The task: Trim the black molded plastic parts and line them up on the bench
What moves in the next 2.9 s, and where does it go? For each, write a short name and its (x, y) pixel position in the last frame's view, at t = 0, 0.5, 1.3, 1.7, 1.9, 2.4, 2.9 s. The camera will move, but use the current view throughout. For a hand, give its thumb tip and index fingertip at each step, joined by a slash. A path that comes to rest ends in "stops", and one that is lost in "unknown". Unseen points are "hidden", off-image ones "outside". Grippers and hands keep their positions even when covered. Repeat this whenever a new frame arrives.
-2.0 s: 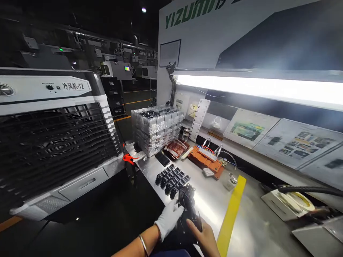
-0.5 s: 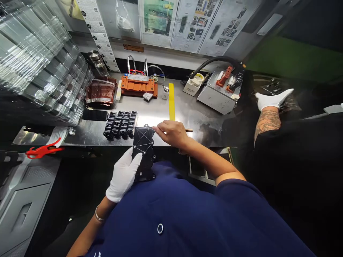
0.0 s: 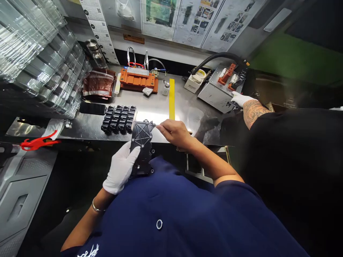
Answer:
slim trimming knife: (160, 127) (172, 131) (173, 132) (170, 135) (168, 136) (164, 141) (169, 136)
right hand: (156, 127)/(161, 132) (154, 133)/(162, 136) (154, 132)/(163, 137) (153, 134)/(163, 140) (152, 134)/(161, 141) (147, 137)/(156, 145) (153, 133)/(162, 140)

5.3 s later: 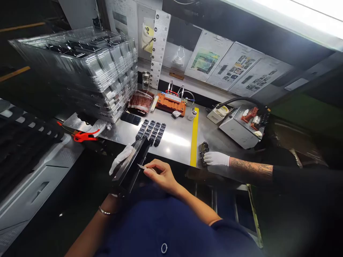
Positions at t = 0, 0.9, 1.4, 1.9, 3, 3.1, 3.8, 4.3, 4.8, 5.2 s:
long black molded plastic housing: hidden (131, 154) (115, 157) (69, 159) (97, 157) (102, 156) (120, 160) (131, 163) (137, 183) (120, 189)
slim trimming knife: (145, 168) (159, 164) (148, 161) (160, 166) (154, 162) (147, 168) (151, 166) (146, 174) (158, 142) (154, 158)
right hand: (144, 170)/(144, 172) (143, 168)/(148, 159) (146, 165)/(144, 164) (157, 161)/(156, 162) (153, 166)/(151, 163) (148, 172)/(145, 168) (150, 168)/(148, 167) (146, 177)/(144, 173) (156, 143)/(155, 143) (155, 162)/(154, 160)

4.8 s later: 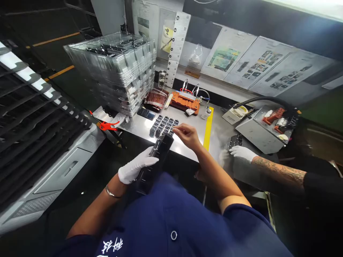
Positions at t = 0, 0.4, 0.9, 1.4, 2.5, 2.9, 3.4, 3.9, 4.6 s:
long black molded plastic housing: (154, 161) (140, 165) (143, 172) (150, 163) (153, 145) (151, 144) (152, 151) stops
slim trimming knife: (173, 131) (170, 143) (169, 145) (166, 135) (173, 137) (167, 145) (184, 146) (185, 147) (182, 151)
left hand: (158, 157)/(161, 155) (145, 156)/(151, 171) (150, 160)/(154, 179) (155, 156)/(158, 154) (161, 152)/(151, 140) (160, 152)/(149, 140) (158, 160)/(144, 143) (158, 163)/(146, 145) (156, 159)/(147, 147)
right hand: (172, 130)/(171, 132) (171, 146)/(169, 146) (170, 147)/(168, 147) (165, 134)/(166, 142) (168, 138)/(170, 139) (161, 145)/(167, 150) (166, 153)/(177, 153) (169, 159)/(178, 155) (168, 161)/(176, 159)

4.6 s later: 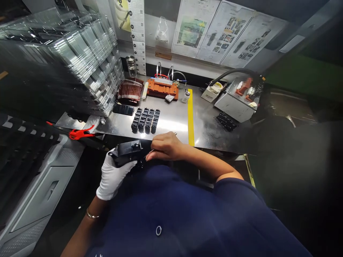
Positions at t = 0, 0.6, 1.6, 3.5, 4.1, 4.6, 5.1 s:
long black molded plastic housing: (131, 153) (129, 165) (128, 163) (123, 145) (128, 148) (127, 151) (128, 159)
slim trimming knife: (161, 143) (164, 139) (151, 143) (156, 141) (150, 138) (154, 140) (150, 140)
left hand: (137, 158)/(125, 148) (129, 168)/(126, 157) (125, 168)/(127, 156) unknown
right hand: (146, 158)/(158, 152) (143, 148)/(159, 149) (141, 175)/(144, 156) (145, 141)/(151, 147) (148, 140)/(145, 141) (152, 140)/(154, 142) (150, 143)/(151, 146)

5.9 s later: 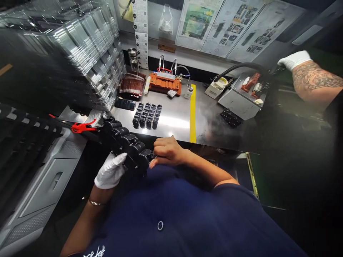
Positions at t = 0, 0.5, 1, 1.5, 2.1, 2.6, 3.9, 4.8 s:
long black molded plastic housing: (126, 146) (130, 145) (133, 133) (125, 144) (113, 145) (124, 147) (134, 153) (120, 144)
slim trimming knife: (161, 148) (162, 145) (168, 128) (160, 135) (154, 140) (161, 147) (163, 129) (143, 133)
left hand: (127, 151)/(130, 137) (125, 144)/(137, 141) unknown
right hand: (148, 169)/(160, 157) (153, 155)/(159, 147) (152, 136)/(154, 125) (147, 138)/(146, 140) (151, 144)/(154, 145) (146, 170)/(159, 157) (147, 141)/(154, 139) (144, 135)/(141, 142)

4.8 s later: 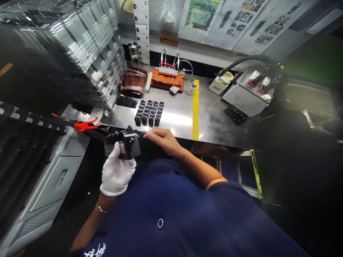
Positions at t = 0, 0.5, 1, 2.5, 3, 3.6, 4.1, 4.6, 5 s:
long black molded plastic housing: (123, 143) (130, 146) (125, 148) hidden (111, 144) (110, 144) (110, 142) (110, 141) (114, 141)
slim trimming knife: (147, 132) (153, 130) (149, 141) (151, 142) (156, 135) (167, 140) (151, 134) (166, 137) (169, 137)
left hand: (116, 146)/(116, 135) (121, 147)/(123, 136) (123, 151)/(121, 142) unknown
right hand: (148, 135)/(144, 141) (150, 134)/(145, 140) (147, 144)/(145, 146) (148, 142)/(155, 151) (153, 136)/(151, 135) (149, 139)/(154, 145) (149, 137)/(154, 143) (149, 137)/(155, 143) (150, 144)/(159, 148)

